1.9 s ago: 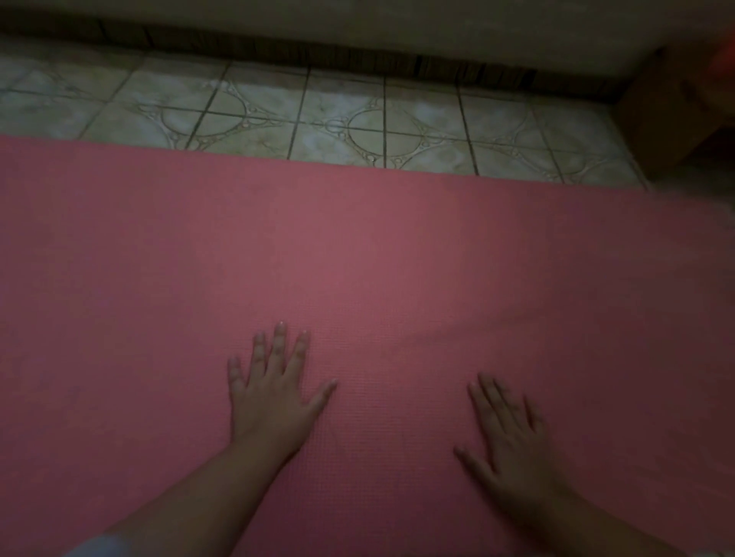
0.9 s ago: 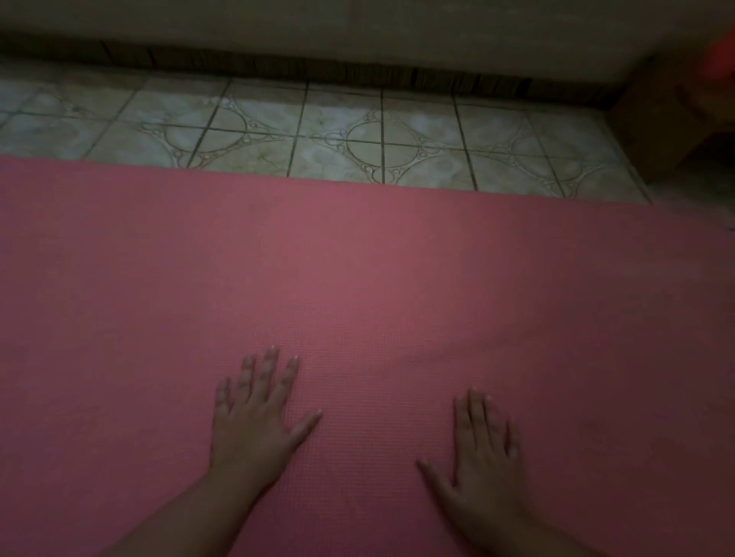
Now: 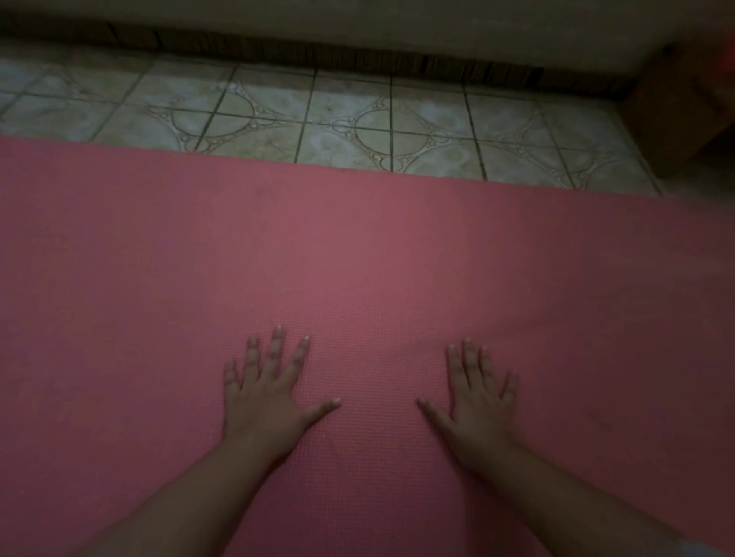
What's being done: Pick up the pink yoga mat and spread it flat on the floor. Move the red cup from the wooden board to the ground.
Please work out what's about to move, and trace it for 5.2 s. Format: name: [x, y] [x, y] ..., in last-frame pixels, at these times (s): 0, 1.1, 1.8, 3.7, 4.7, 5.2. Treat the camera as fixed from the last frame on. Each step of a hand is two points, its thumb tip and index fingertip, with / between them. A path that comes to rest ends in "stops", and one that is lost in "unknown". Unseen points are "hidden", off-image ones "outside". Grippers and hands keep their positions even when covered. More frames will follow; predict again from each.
right hand: [420, 397]/[457, 343] [423, 416]/[455, 367] [428, 423]/[462, 367] unknown

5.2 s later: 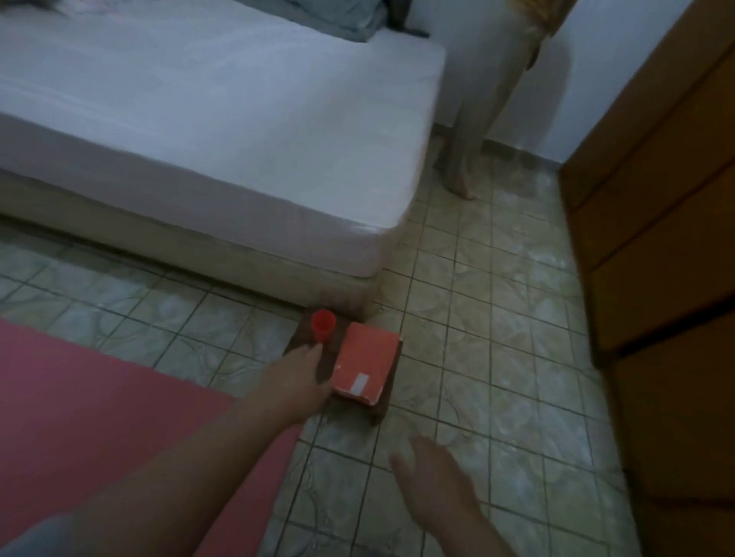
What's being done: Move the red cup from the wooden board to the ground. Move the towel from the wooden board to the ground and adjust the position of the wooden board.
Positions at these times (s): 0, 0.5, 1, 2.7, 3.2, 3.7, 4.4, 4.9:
red plastic cup: [323, 326] [323, 326] [323, 326] [204, 329] [193, 328] stops
left hand: [336, 375]/[320, 336] [345, 342]/[320, 312] [335, 343]/[309, 308] [217, 338]/[200, 318] [210, 335]/[184, 322] [239, 328]/[222, 318] [348, 354]/[337, 330] [357, 360]/[346, 327]
right hand: [391, 448]/[405, 435] [389, 373]/[398, 357] [363, 345]/[378, 329] [368, 353]/[380, 344] [359, 354]/[375, 341] [356, 352]/[375, 338] [375, 361]/[392, 347] [371, 362]/[386, 343]

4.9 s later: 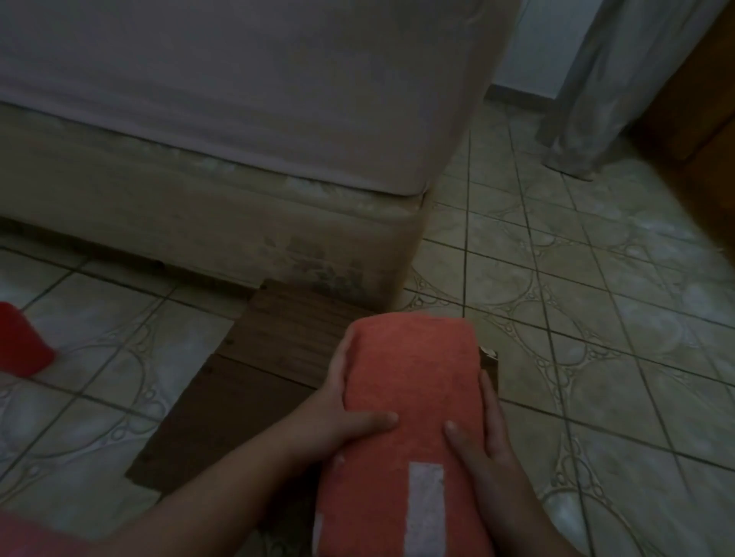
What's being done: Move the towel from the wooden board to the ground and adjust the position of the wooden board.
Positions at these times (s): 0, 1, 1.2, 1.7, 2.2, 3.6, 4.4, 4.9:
folded orange towel: [408, 436] [393, 426] [393, 428] [393, 434] [369, 431] [118, 392] [114, 395] [106, 391]
left hand: [399, 420]/[358, 320] [386, 379]/[338, 296] [387, 432]/[357, 328] [379, 429]/[346, 331] [346, 408]/[318, 332] [74, 396]/[84, 320] [119, 379]/[102, 331] unknown
right hand: [447, 426]/[483, 361] [428, 406]/[477, 348] [423, 432]/[467, 358] [425, 434]/[486, 383] [394, 432]/[442, 378] [128, 390]/[170, 355] [180, 349]/[208, 268] unknown

